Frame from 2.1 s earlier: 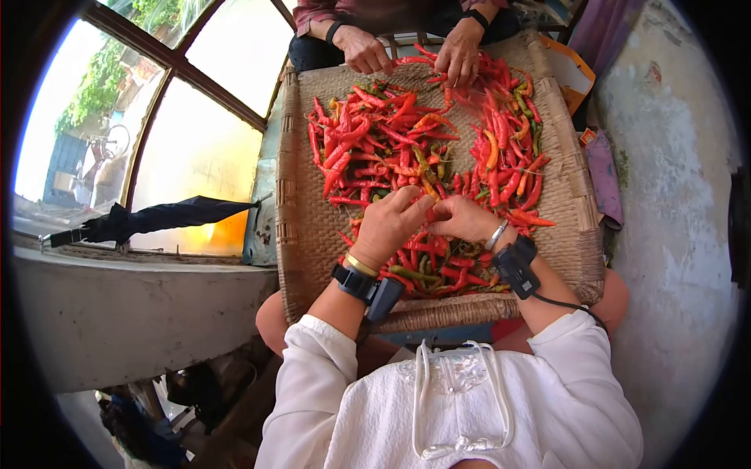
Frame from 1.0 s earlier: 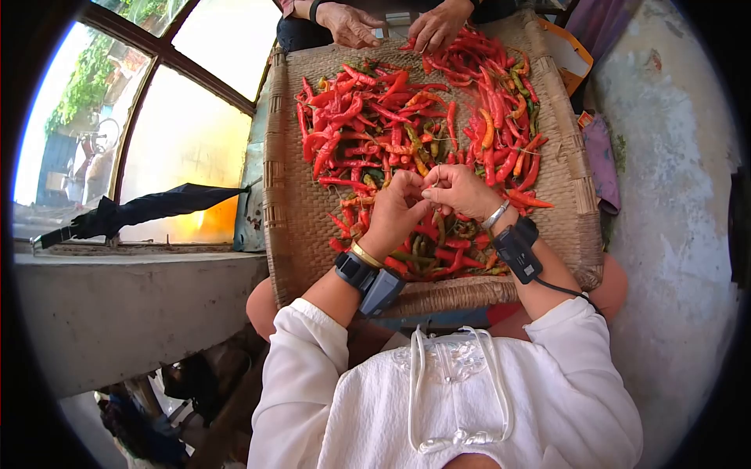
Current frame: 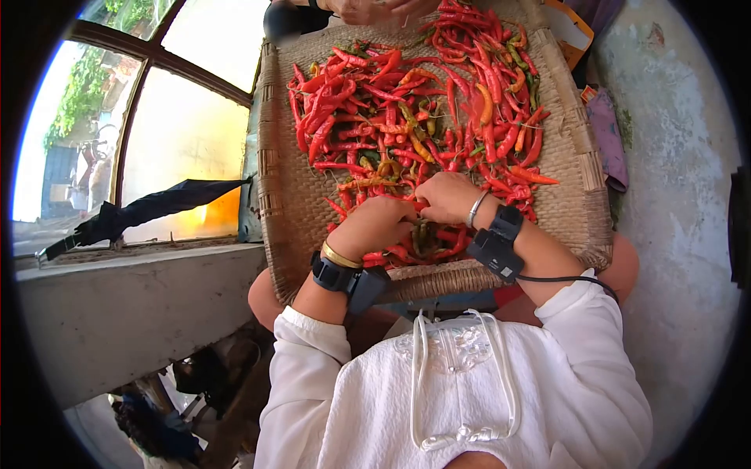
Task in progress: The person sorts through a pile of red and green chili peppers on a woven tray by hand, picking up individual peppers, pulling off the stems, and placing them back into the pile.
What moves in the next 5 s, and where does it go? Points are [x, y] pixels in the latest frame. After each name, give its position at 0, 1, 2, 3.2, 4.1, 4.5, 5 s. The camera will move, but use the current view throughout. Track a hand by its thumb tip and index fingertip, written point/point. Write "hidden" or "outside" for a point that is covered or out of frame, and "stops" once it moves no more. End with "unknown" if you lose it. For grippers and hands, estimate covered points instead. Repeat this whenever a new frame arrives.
yellow-green chili pepper: hidden hidden hidden hidden [411, 160] [444, 130] hidden
left hand: [409, 232]/[410, 227] [412, 204]/[402, 191] [446, 202]/[432, 192] [395, 151]/[393, 125] [408, 154]/[399, 147] [402, 145]/[389, 139] [418, 154]/[421, 155]
right hand: [429, 212]/[431, 201] [469, 105]/[465, 91] [484, 99]/[471, 98] [450, 135]/[447, 128] [408, 177]/[404, 172] [448, 133]/[439, 125] [422, 168]/[416, 165]

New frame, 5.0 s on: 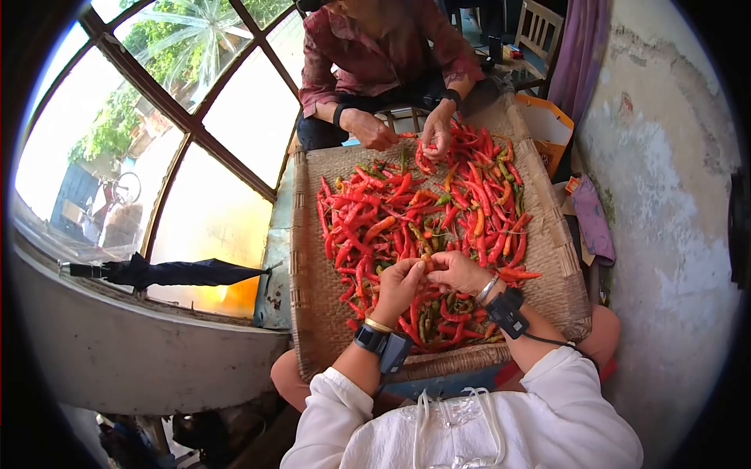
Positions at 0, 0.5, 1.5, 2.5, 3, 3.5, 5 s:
left hand: [423, 264]/[426, 265] [375, 251]/[365, 237] [437, 283]/[431, 282] [442, 286]/[436, 285] [424, 271]/[419, 263] [418, 274]/[418, 261] [422, 278]/[419, 263]
right hand: [426, 275]/[421, 273] [449, 237]/[443, 235] [429, 258]/[424, 257] [425, 269]/[420, 273] [469, 217]/[460, 223] [431, 273]/[433, 264] [468, 239]/[474, 232]

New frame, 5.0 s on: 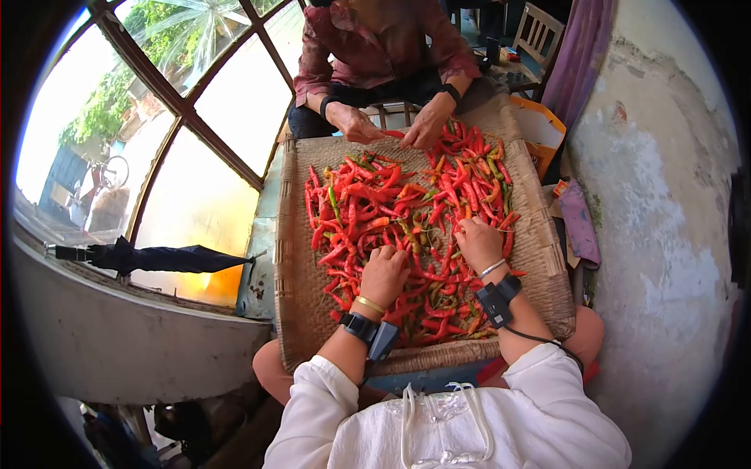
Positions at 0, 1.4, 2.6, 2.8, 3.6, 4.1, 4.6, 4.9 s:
long red chili pepper: hidden hidden hidden [426, 276] [442, 221] hidden hidden hidden
orange-red chili pepper: hidden hidden hidden hidden hidden hidden [435, 255] [457, 254]
left hand: [407, 271]/[406, 256] [423, 285]/[429, 270] [403, 271]/[400, 252] [400, 271]/[398, 258] [410, 275]/[407, 271] [418, 277]/[416, 272] [421, 290]/[422, 282] [431, 276]/[428, 276]
right hand: [455, 235]/[462, 228] [453, 211]/[451, 197] [429, 268]/[429, 258] [432, 278]/[435, 271] [450, 248]/[448, 246] [444, 270]/[439, 265] [431, 252]/[435, 259] [451, 239]/[451, 251]

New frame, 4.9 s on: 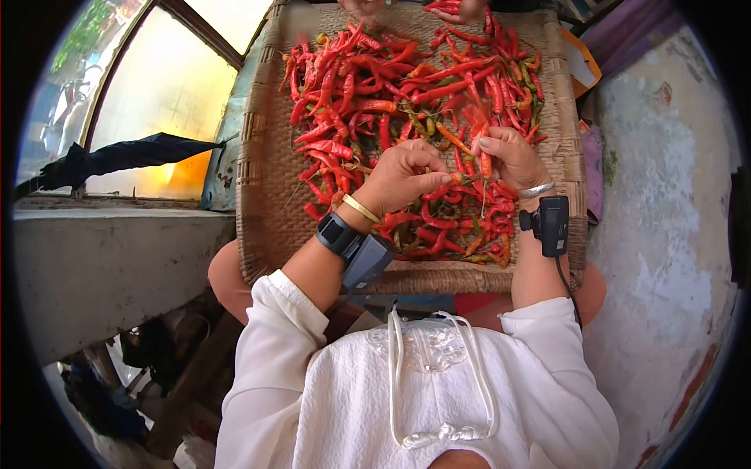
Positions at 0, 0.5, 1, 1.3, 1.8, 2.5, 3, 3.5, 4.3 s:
thin orange chili pepper: [458, 178] [432, 149] [443, 139] hidden hidden hidden hidden hidden hidden
plump orange chili pepper: hidden hidden hidden hidden hidden [466, 217] [482, 235] [457, 65] hidden
left hand: [446, 178]/[442, 178] [429, 148]/[428, 156] [417, 153]/[415, 151] [415, 175]/[406, 164] [415, 186]/[406, 178] [442, 224]/[433, 215] [475, 250]/[471, 242] [456, 87]/[447, 83] [451, 235]/[453, 220]
right hand: [481, 138]/[476, 153] [491, 103]/[471, 103] [464, 122]/[456, 121] [444, 153]/[441, 143] [465, 224]/[466, 205] [485, 231]/[482, 214] [497, 239]/[495, 237] [496, 227]/[500, 216] [492, 222]/[498, 212]

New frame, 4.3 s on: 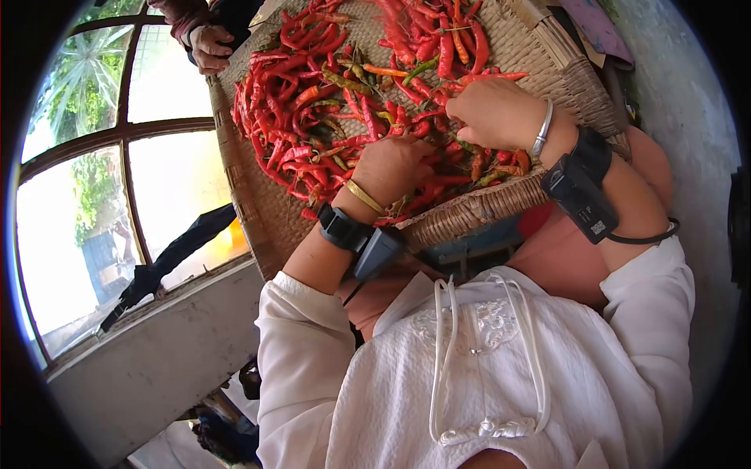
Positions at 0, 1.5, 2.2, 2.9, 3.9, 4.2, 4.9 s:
short red chili pepper: hidden hidden hidden hidden hidden [366, 131] [341, 124]
left hand: [431, 171]/[427, 153] [362, 168]/[358, 162] [343, 147]/[345, 138] [384, 171]/[387, 171] [301, 156]/[294, 144] [304, 161]/[301, 147] [343, 149]/[334, 135]
right hand: [465, 131]/[467, 116] [435, 172]/[417, 155] [362, 125]/[372, 113] [349, 110]/[357, 112] [362, 44]/[368, 35] [373, 128]/[355, 122] [334, 121]/[341, 120]

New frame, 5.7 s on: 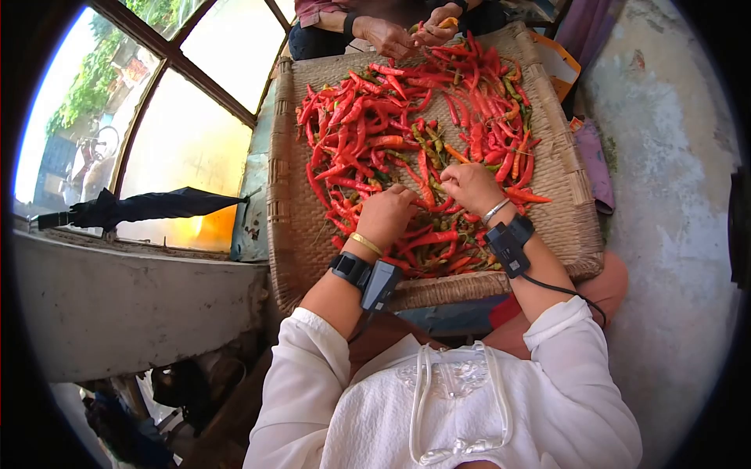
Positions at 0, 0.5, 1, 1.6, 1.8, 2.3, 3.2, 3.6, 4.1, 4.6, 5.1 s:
thin red chili pepper: hidden hidden hidden [445, 202] [448, 129] hidden hidden hidden hidden hidden hidden
large red chili pepper: hidden hidden hidden hidden hidden hidden [403, 195] [450, 137] hidden hidden hidden
left hand: [414, 209]/[414, 200] [401, 204]/[392, 197] [423, 207]/[414, 191] [430, 232]/[422, 221] [426, 232]/[424, 223] [380, 215]/[377, 183] [408, 189]/[409, 163] [409, 180]/[411, 172] [417, 194]/[418, 184] [417, 190]/[419, 184] [437, 199]/[432, 187]
right hand: [445, 186]/[444, 179] [494, 166]/[491, 159] [464, 167]/[465, 163] [451, 186]/[450, 186] [471, 126]/[468, 128] [410, 224]/[407, 213] [407, 201]/[407, 204] [457, 134]/[456, 146] [431, 179]/[419, 163] [473, 150]/[470, 148] [440, 190]/[453, 186]

